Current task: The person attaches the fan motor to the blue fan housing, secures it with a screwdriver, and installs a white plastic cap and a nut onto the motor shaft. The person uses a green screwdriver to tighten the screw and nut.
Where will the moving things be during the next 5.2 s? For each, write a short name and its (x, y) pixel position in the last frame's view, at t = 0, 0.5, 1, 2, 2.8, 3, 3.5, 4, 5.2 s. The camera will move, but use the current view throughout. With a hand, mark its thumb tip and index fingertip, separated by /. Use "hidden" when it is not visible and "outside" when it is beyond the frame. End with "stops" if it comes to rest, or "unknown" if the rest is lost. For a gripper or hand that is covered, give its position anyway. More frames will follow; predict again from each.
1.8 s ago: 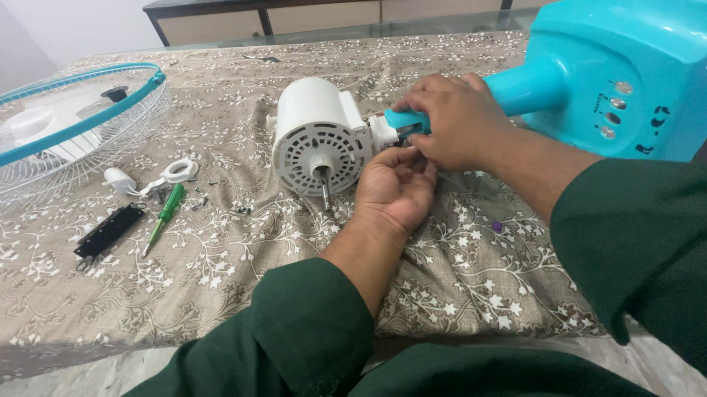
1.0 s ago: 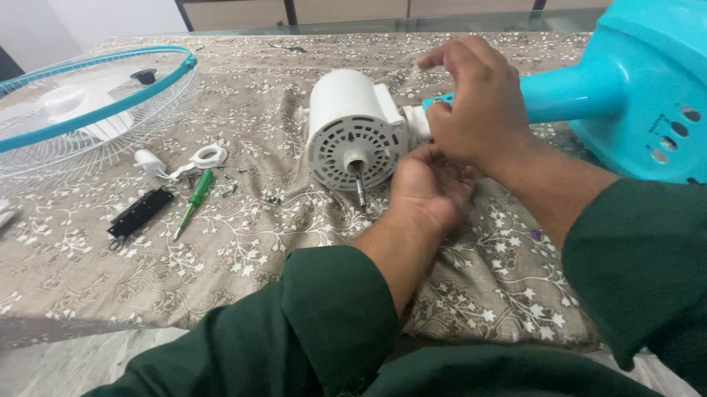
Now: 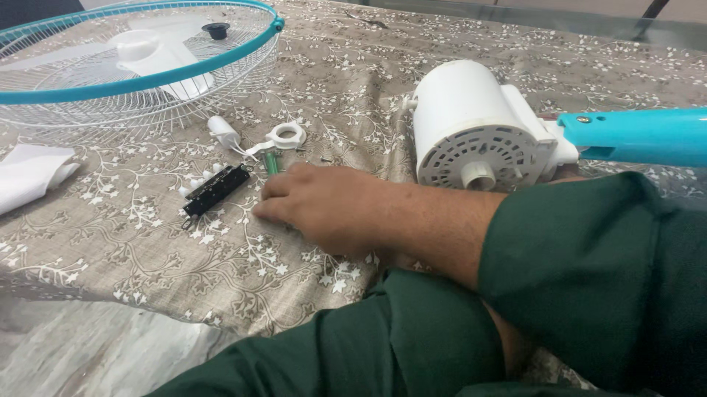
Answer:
green screwdriver: (274, 176) (391, 162) (586, 138) (665, 64) (593, 44) (588, 42) (577, 46) (578, 47) (586, 50)
left hand: (567, 183)/(584, 182) (578, 188)/(589, 180) (560, 162)/(580, 161) (562, 162)/(570, 162) (567, 165)/(570, 163) (563, 169)/(565, 164) (559, 167)/(564, 164) stops
right hand: (304, 218)/(258, 208) (287, 208)/(275, 206) (645, 80)/(681, 44) (649, 90)/outside (581, 73)/outside (600, 49)/outside (580, 39)/outside (602, 34)/outside (612, 28)/outside

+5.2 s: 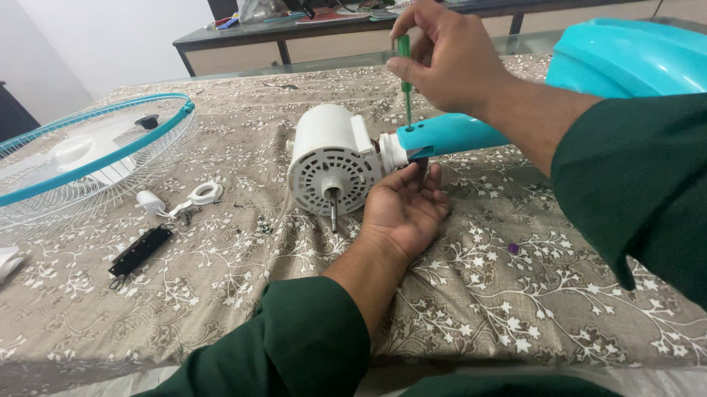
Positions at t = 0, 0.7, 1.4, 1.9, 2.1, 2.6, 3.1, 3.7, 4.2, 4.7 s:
right hand: (396, 63)/(401, 39) (394, 76)/(403, 43) (396, 62)/(404, 38) (389, 62)/(400, 35) (395, 71)/(405, 40) (396, 76)/(413, 40) (400, 73)/(402, 34) (390, 88)/(395, 37) (394, 87)/(405, 39) (399, 88)/(402, 35)

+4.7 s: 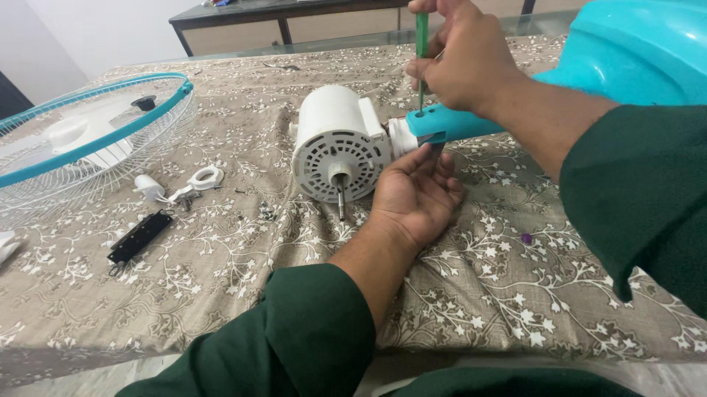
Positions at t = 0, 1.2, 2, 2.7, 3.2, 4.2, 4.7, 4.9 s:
green screwdriver: (421, 57) (428, 55) (411, 59) (421, 60) (415, 64) (535, 92) (496, 67) (446, 60)
right hand: (411, 67)/(417, 9) (426, 64)/(424, 5) (409, 80)/(403, 12) (414, 74)/(427, 10) (414, 82)/(411, 20) (512, 97)/(572, 51) (482, 80)/(544, 19) (436, 66)/(463, 24)

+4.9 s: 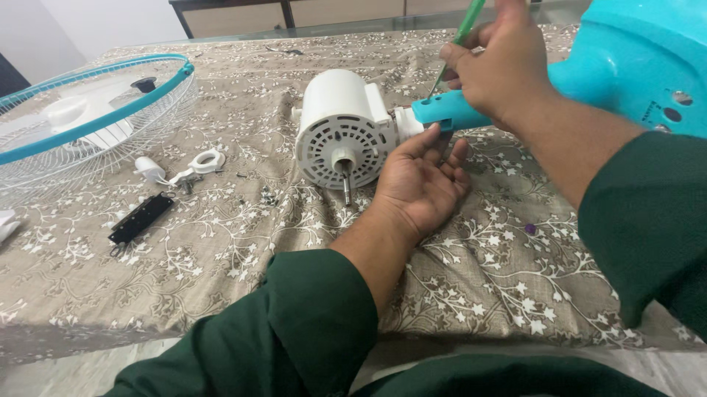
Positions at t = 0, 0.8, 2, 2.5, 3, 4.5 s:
green screwdriver: (455, 44) (420, 47) (427, 44) (438, 47) (428, 52) (522, 156)
left hand: (431, 126)/(442, 128) (434, 125)/(444, 127) (431, 125)/(442, 126) (429, 125)/(441, 126) (431, 125)/(443, 127) (504, 192)/(507, 151)
right hand: (444, 50)/(474, 6) (417, 38)/(416, 44) (420, 52)/(440, 50) (425, 53)/(449, 53) (417, 56)/(420, 53) (515, 142)/(542, 123)

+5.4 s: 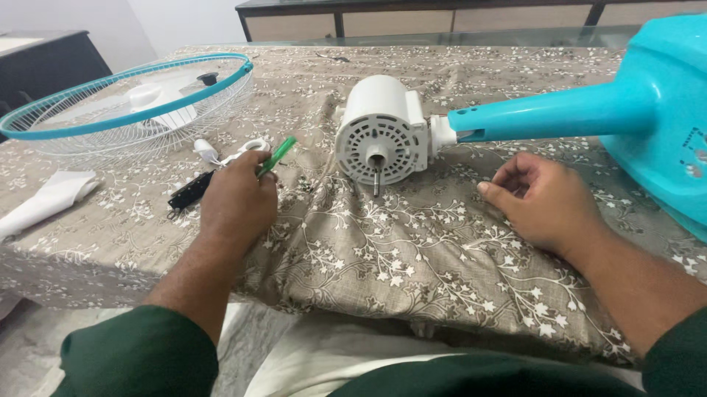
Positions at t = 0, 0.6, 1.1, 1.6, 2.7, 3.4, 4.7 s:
green screwdriver: (268, 165) (268, 183) stops
white plastic wing screw: (230, 160) (230, 160) (233, 146) (327, 102) (545, 128) (549, 140) (559, 128)
left hand: (270, 173)/(269, 155) (239, 159)/(237, 145) (242, 151)/(240, 143) (336, 105)/(317, 98) (470, 92)/(464, 51) (469, 126)/(450, 99) (528, 112)/(523, 121)
right hand: (482, 191)/(500, 189) (481, 195)/(502, 192) (481, 193)/(500, 191) (490, 186)/(506, 184) (560, 131)/(539, 131) (572, 134)/(541, 143) (557, 130)/(558, 121)

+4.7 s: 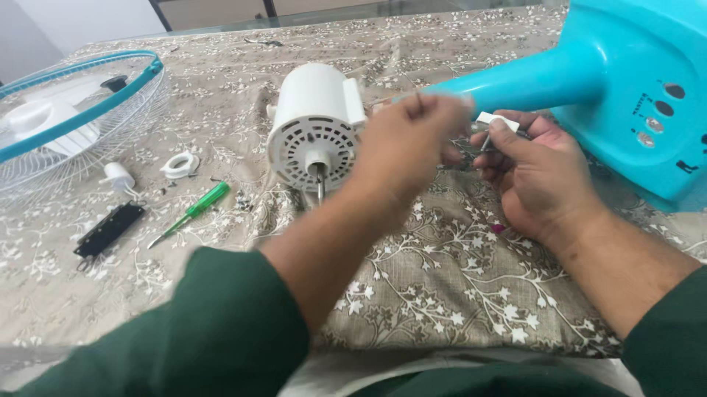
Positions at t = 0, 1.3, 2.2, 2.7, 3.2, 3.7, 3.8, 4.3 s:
white plastic wing screw: (497, 124) (420, 83) (423, 80) (419, 84) (417, 83) (421, 83) stops
left hand: (461, 112)/(458, 121) (428, 128)/(437, 126) stops
right hand: (495, 125)/(495, 115) (420, 95)/(424, 75) (416, 96)/(444, 62) (428, 91)/(417, 68) (418, 105)/(437, 45) (432, 112)/(414, 43) (433, 110)/(406, 39) (425, 112)/(415, 51)

